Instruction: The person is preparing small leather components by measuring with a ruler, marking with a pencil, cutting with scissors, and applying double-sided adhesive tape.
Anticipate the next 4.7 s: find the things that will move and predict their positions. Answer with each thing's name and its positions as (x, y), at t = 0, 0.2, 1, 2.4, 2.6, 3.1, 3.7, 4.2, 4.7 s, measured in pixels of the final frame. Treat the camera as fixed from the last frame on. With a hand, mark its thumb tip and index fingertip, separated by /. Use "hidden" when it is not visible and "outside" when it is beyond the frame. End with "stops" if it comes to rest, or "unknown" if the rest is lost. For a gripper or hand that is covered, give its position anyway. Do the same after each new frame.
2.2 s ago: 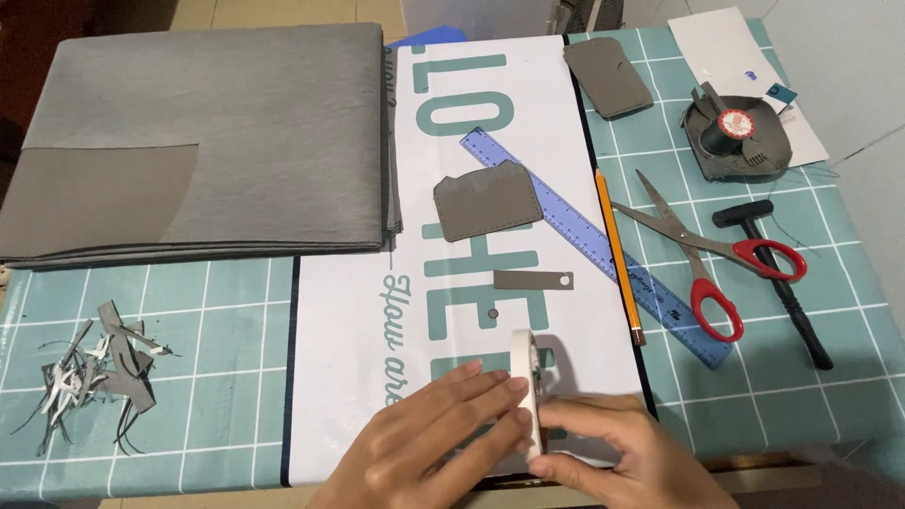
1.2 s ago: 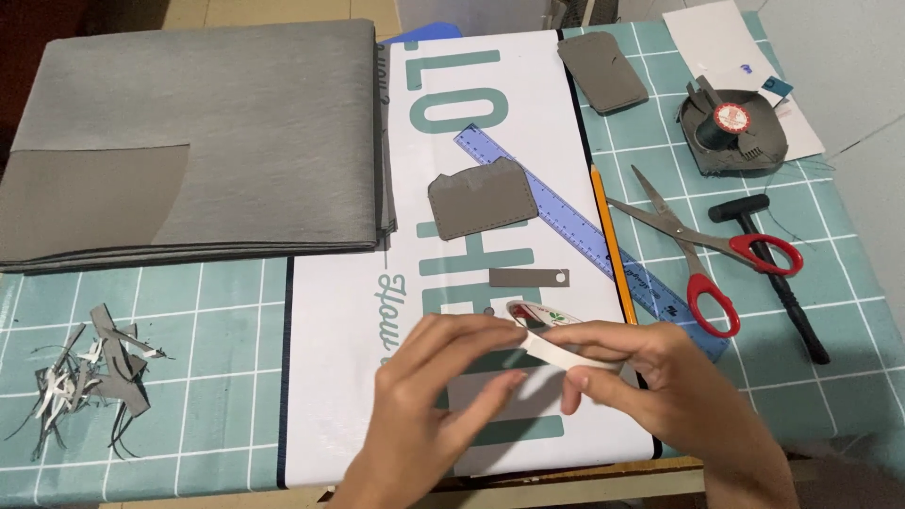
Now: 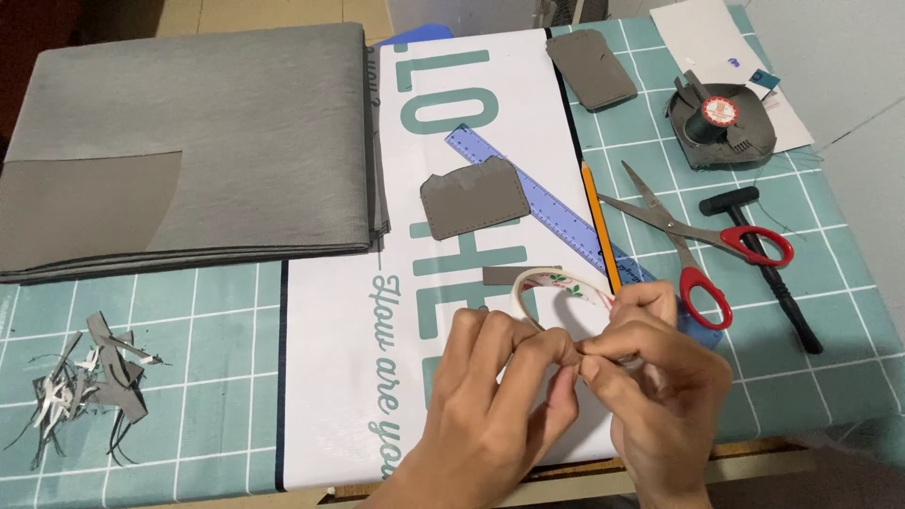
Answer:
roll of double-sided tape: (564, 311) (559, 311) (552, 311) (526, 319) (524, 320) (525, 324) (524, 327) (399, 244) (373, 241)
red-handled scissors: (683, 235) (683, 235) (683, 235) (650, 379) (645, 387) (656, 391) (657, 391) (681, 343) (647, 357)
small white piece of tape: hidden hidden hidden hidden hidden hidden hidden (612, 260) (523, 310)
left hand: (566, 349)/(561, 348) (560, 348)/(557, 347) (563, 359)/(552, 295) (530, 362)/(535, 292) (526, 359)/(496, 307) (529, 366)/(464, 355) (534, 370)/(459, 370) (434, 297)/(424, 293) (524, 313)/(525, 297)
right hand: (583, 353)/(580, 364) (582, 351)/(575, 358) (578, 336)/(590, 313) (631, 477)/(652, 372) (621, 479)/(652, 383) (627, 475)/(653, 381) (639, 465)/(656, 380) (649, 397)/(698, 333) (644, 389)/(685, 332)

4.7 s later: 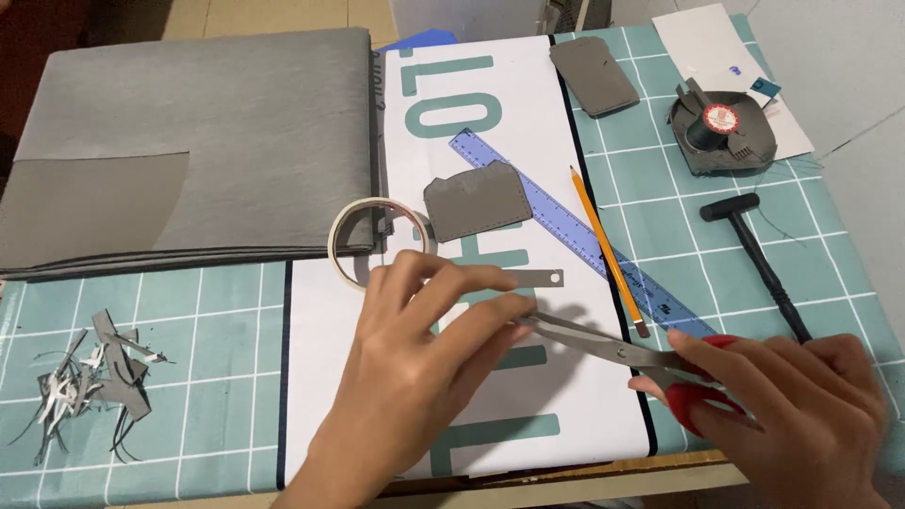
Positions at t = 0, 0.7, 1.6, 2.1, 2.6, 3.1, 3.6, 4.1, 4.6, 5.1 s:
red-handled scissors: (648, 362) (706, 270) (673, 264) stops
small white piece of tape: (525, 314) (497, 292) (534, 299) (519, 328) (521, 346) (522, 355) (522, 344) (519, 330) (540, 307) (521, 315)
left hand: (526, 316)/(527, 301) (435, 276)/(492, 293) (457, 310)/(477, 283) (493, 353)/(508, 323) (491, 365)/(506, 338) (500, 372)/(515, 345) (498, 377)/(514, 341) (501, 372)/(519, 327) (494, 349)/(498, 291) (516, 328)/(516, 319)
right hand: (645, 394)/(685, 337) (725, 315)/(738, 269) (535, 304)/(537, 308) (539, 332)/(531, 333) (543, 346)/(534, 356) (546, 346)/(539, 363) (546, 346)/(539, 359) (537, 325)/(533, 341) (547, 299)/(541, 309) (555, 322)/(523, 316)

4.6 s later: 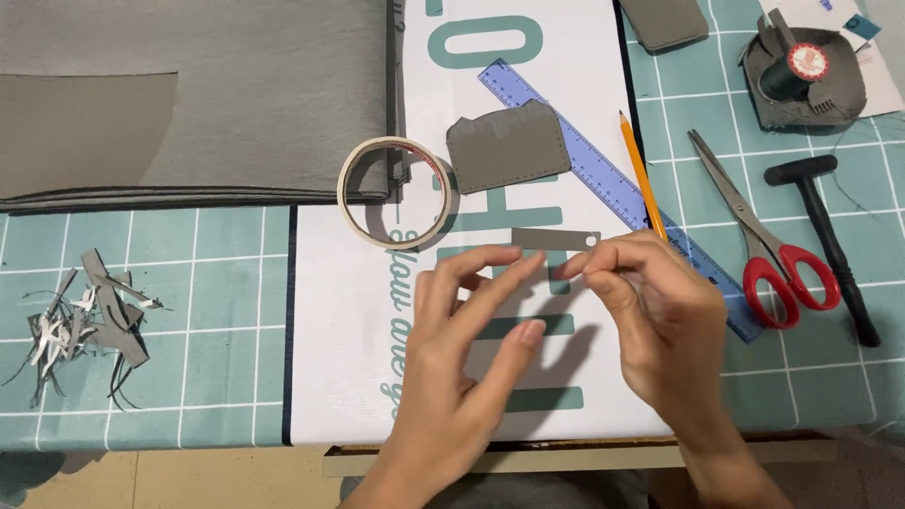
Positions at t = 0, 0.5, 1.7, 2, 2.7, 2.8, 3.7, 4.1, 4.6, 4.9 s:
small white piece of tape: (583, 276) (566, 285) (594, 313) (597, 310) (593, 316) (593, 317) (594, 311) (589, 307) (581, 302) (584, 298)
left hand: (533, 323)/(541, 256) (566, 303)/(568, 292) (582, 329)/(584, 321) (575, 334)/(587, 322) (570, 329)/(583, 324) (572, 330)/(583, 326) (579, 343)/(584, 327) (570, 326)/(581, 316) (563, 313)/(571, 306) (566, 312)/(569, 303)
right hand: (592, 267)/(583, 278) (600, 294)/(562, 284) (608, 322)/(609, 319) (607, 321)/(611, 312) (612, 332)/(608, 319) (608, 334)/(608, 317) (610, 318)/(615, 310) (606, 309)/(609, 309) (607, 303)/(602, 304) (609, 302)/(603, 301)

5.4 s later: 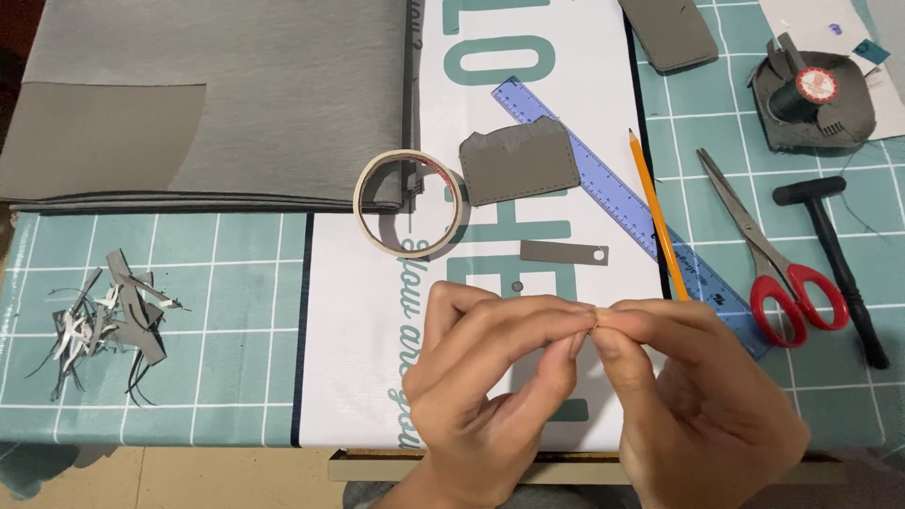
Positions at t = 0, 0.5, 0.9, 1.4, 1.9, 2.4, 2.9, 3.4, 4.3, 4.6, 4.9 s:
small white piece of tape: (595, 317) (596, 323) (598, 328) (594, 321) (582, 318) (604, 278) (555, 289) (521, 284) (520, 285) (527, 276) (526, 286)
left hand: (573, 325)/(582, 320) (580, 325)/(581, 325) (581, 322)/(581, 327) (575, 322)/(580, 325) (568, 317)/(573, 315) (497, 294)/(505, 274) (509, 296)/(511, 286) (514, 322)/(513, 294) (509, 323)/(508, 292) (508, 305)/(499, 273) (518, 301)/(516, 286)
right hand: (608, 321)/(613, 320) (612, 325)/(613, 324) (612, 328)/(611, 323) (614, 322)/(613, 321) (589, 331)/(602, 321) (613, 286)/(604, 290) (565, 297)/(561, 286) (538, 278)/(532, 276) (548, 284)/(528, 279) (537, 279)/(534, 282) (544, 290)/(538, 296)

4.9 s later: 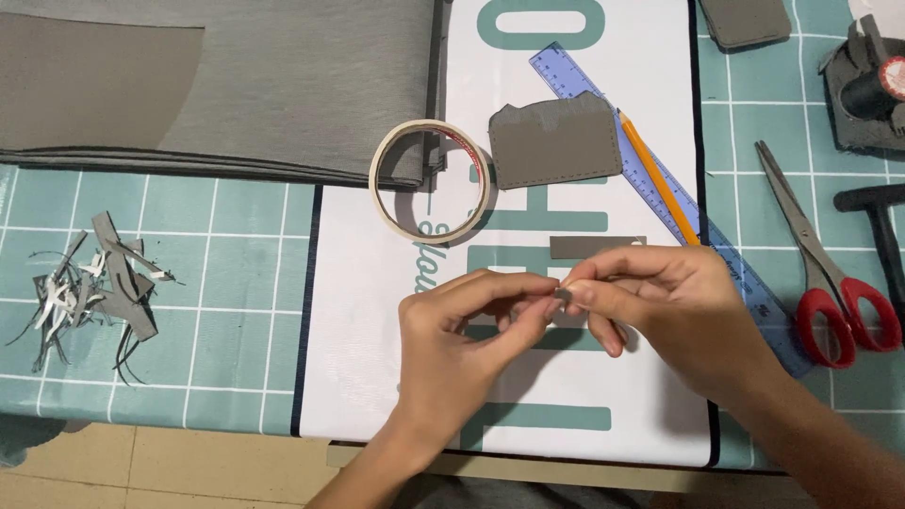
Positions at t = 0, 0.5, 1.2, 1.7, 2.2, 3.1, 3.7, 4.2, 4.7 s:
small white piece of tape: (560, 288) (561, 293) (560, 299) (559, 300) (566, 296) (578, 296) (591, 227) stops
tiny grey leather disc: (561, 296) (560, 299) (558, 300) (555, 301) (561, 298) (554, 297) (572, 303) (584, 314) (600, 339)
left hand: (553, 306)/(552, 289) (550, 304)/(555, 293) (562, 314)/(553, 306) (547, 300)/(554, 309) (553, 301)/(552, 288) (545, 299)/(554, 302) (559, 303)/(567, 313) (572, 317)/(579, 322) (591, 333)/(600, 338)
right hand: (575, 291)/(567, 297) (577, 289)/(558, 305) (579, 298)/(563, 309) (582, 302)/(579, 301) (577, 305)/(577, 311) (595, 302)/(592, 310) (588, 317)/(596, 274) (589, 324)/(584, 306) (613, 349)/(597, 319)

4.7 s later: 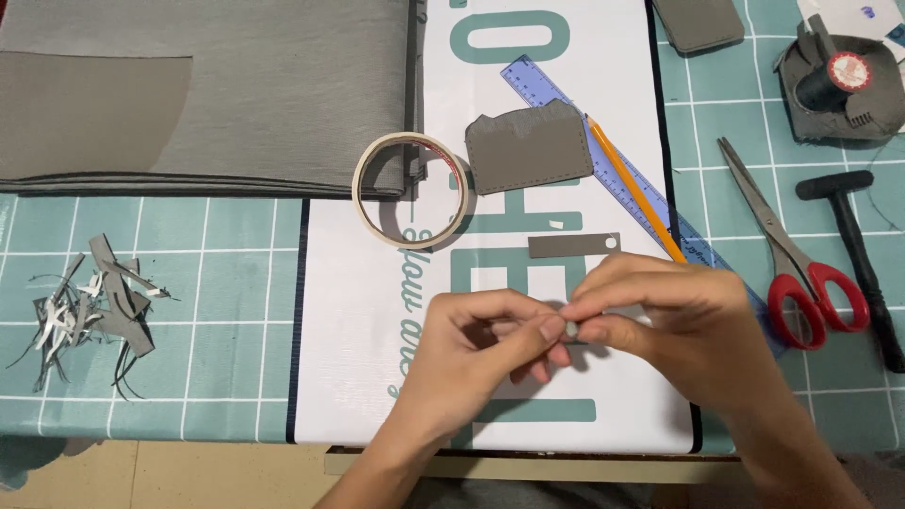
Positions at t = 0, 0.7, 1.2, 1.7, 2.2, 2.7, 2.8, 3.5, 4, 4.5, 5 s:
tiny grey leather disc: (571, 329) (574, 291) (569, 299) (585, 304) (581, 300) (583, 303) (583, 303) (590, 302) (584, 301) (587, 303) (576, 152)
left hand: (562, 324)/(571, 328) (571, 312)/(559, 286) (577, 312)/(559, 304) (572, 324)/(576, 302) (577, 335)/(572, 291) (572, 325)/(571, 307) (569, 324)/(575, 302) (576, 326)/(581, 301) (577, 325)/(571, 306) (576, 325)/(577, 290) (513, 256)/(511, 210)
right hand: (584, 339)/(567, 311) (581, 293)/(578, 308) (609, 284)/(565, 294) (601, 298)/(585, 320) (588, 314)/(584, 318) (600, 298)/(580, 319) (590, 310)/(582, 326) (595, 309)/(584, 319) (597, 305)/(579, 324) (590, 308)/(586, 318) (576, 151)/(569, 153)

